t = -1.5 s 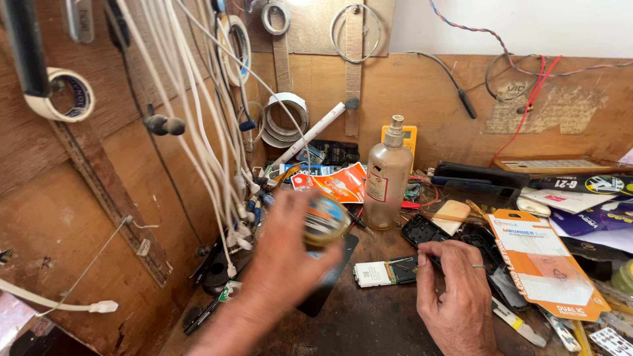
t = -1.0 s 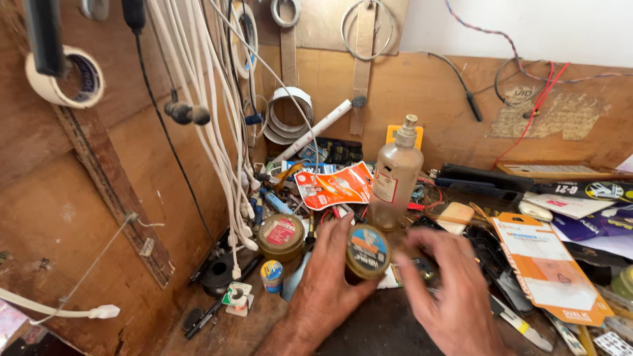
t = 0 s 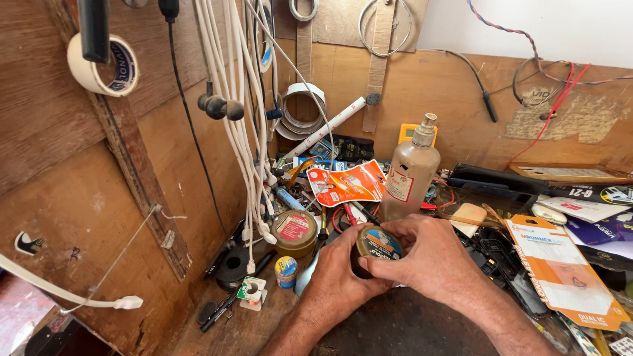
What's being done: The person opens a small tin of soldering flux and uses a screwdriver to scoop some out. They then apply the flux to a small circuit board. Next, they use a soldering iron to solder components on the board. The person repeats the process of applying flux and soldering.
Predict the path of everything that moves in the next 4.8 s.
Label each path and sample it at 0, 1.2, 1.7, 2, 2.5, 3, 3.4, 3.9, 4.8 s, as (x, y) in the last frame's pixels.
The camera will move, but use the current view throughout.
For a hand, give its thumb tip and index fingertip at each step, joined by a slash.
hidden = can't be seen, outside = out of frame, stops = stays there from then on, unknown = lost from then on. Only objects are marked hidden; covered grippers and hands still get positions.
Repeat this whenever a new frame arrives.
small amber flux jar: (368, 261) (372, 258) (365, 239) (342, 227) (370, 236) (376, 242) (384, 248) (392, 254) (392, 259)
round lid with blue and black label: (380, 244) (387, 251) (413, 241) (383, 245) hidden hidden hidden (344, 231) (344, 231)
left hand: (392, 282)/(374, 233) (399, 288)/(379, 233) (388, 263)/(354, 210) (373, 243)/(327, 204) (400, 259)/(356, 210) (396, 267)/(363, 210) (398, 274)/(364, 208) (402, 284)/(371, 212) (398, 287)/(372, 213)
right hand: (363, 265)/(382, 232) (380, 259)/(388, 242) (405, 241)/(409, 227) (374, 262)/(387, 223) (408, 265)/(417, 249) (582, 261)/(588, 253) (471, 266)/(477, 255) (421, 267)/(407, 226) (387, 287)/(404, 224)

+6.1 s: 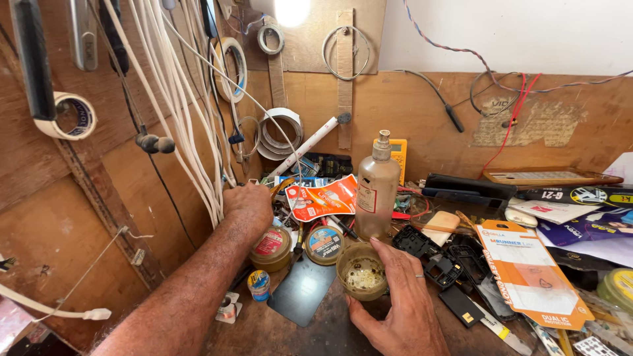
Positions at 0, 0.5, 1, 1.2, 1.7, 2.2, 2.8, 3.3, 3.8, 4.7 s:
small amber flux jar: (364, 272) (366, 268) (366, 268) (366, 266) (408, 253) (388, 258) (366, 249) (371, 254) (376, 259) (342, 255)
blue-handled screwdriver: hidden hidden hidden hidden (308, 222) (342, 221) (327, 214) (361, 213) (399, 212) (440, 285)
left hand: (262, 211)/(261, 204) (256, 228)/(245, 215) (277, 220)/(280, 211) (295, 224)/(298, 219) (283, 218)/(291, 233) (338, 243)/(359, 243) (327, 233)/(346, 232) (344, 247)/(360, 238) (349, 243)/(362, 238) (324, 227)/(357, 225)
right hand: (352, 299)/(376, 237) (353, 299)/(378, 238) (354, 295)/(380, 238) (355, 295)/(381, 237) (382, 273)/(438, 229) (369, 286)/(420, 226) (365, 282)/(397, 230) (320, 227)/(335, 209) (427, 190)/(424, 182) (445, 258)/(460, 244)

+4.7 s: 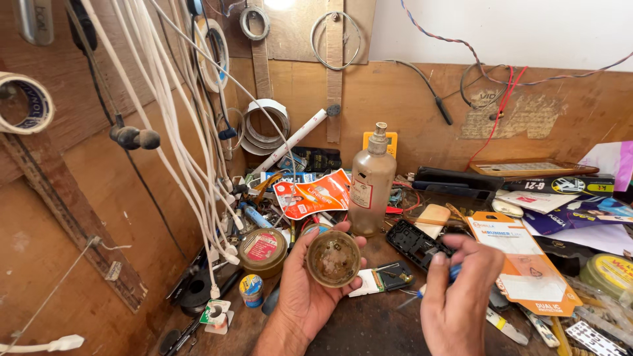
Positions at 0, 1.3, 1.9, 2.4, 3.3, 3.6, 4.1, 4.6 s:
small amber flux jar: (333, 258) (339, 252) (337, 256) (339, 261) (343, 262) (342, 263) (346, 269) (347, 272)
blue-handled screwdriver: (435, 285) (373, 265) (367, 269) (372, 268) (391, 276) (381, 273) stops
left hand: (313, 230)/(348, 226) (318, 224)/(356, 228) (321, 229)/(355, 234) (324, 230)/(358, 240) (322, 227)/(365, 236) (323, 228)/(368, 239) (328, 231)/(370, 245) (331, 233)/(370, 246)
right hand: (439, 256)/(454, 242) (352, 256)/(357, 242) (344, 263)/(345, 250) (352, 270)/(349, 257) (371, 275)/(368, 261) (357, 275)/(352, 257) (361, 278)/(353, 263) (365, 282)/(355, 268)

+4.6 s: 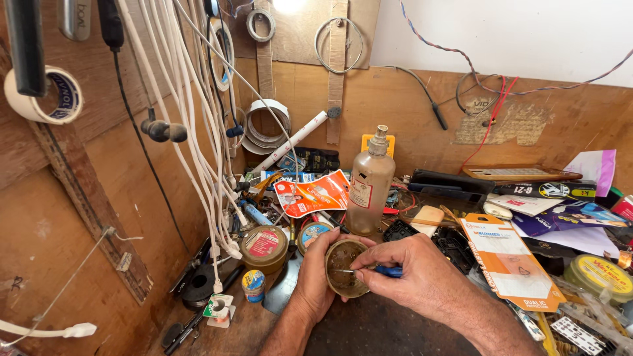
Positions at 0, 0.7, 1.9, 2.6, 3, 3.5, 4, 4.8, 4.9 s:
small amber flux jar: (348, 268) (349, 269) (338, 229) (322, 224) stops
blue-handled screwdriver: (384, 271) (386, 263) (402, 260) (408, 269) (425, 287) (429, 305) (413, 264) (430, 289) (424, 306)
small phone circuit board with white keypad: (371, 280) (371, 280) (371, 280) (371, 280) (371, 280) (383, 273) (381, 275) stops
left hand: (332, 230)/(371, 243) (337, 230)/(367, 243) (315, 214)/(320, 195) (335, 234)/(304, 198) (364, 256)/(356, 220) (376, 287)/(370, 240) (375, 292)/(366, 241) stops
right hand: (365, 278)/(355, 265) (365, 272)/(356, 257) (414, 266)/(401, 259) (412, 275)/(408, 266) (415, 283)/(421, 273) (420, 300)/(426, 292) (389, 281)/(424, 261) (419, 286)/(427, 274) (412, 300)/(419, 285)

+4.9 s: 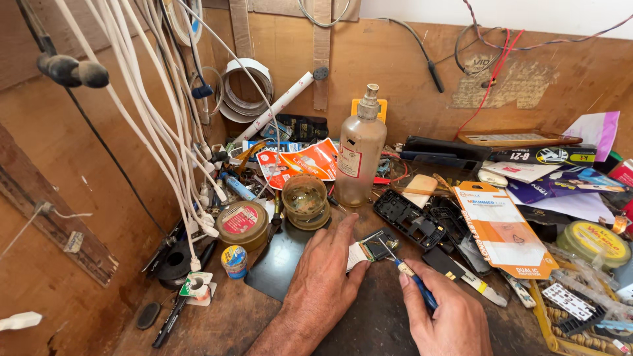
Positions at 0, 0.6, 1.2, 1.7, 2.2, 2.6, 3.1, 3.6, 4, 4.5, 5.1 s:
blue-handled screwdriver: (415, 281) (404, 285) (399, 293) (400, 297) (406, 303) (411, 285) (406, 288) stops
right hand: (403, 275)/(411, 259) (389, 283)/(395, 262) (385, 293)/(389, 265) (386, 299)/(387, 270) (394, 306)/(396, 278) (400, 279)/(406, 267) (393, 281)/(400, 271) (397, 292)/(405, 288) (395, 280)/(402, 269) (390, 292)/(397, 271) (390, 287)/(398, 267)

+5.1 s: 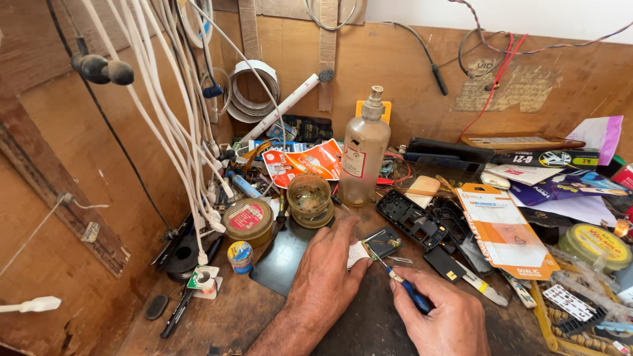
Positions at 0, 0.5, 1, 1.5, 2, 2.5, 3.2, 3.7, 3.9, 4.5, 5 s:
blue-handled screwdriver: (405, 286) (407, 293) (406, 289) (404, 286) (406, 287) (392, 279) (401, 289) (399, 283) (401, 288) stops
right hand: (392, 283)/(399, 263) (400, 294)/(406, 278) (397, 289)/(404, 274) (392, 284)/(400, 268) (395, 287)/(402, 267) (398, 310)/(389, 277) (392, 293)/(396, 268) (389, 286)/(393, 262) (392, 291)/(396, 266) (392, 291)/(395, 266) (396, 291)/(401, 269)

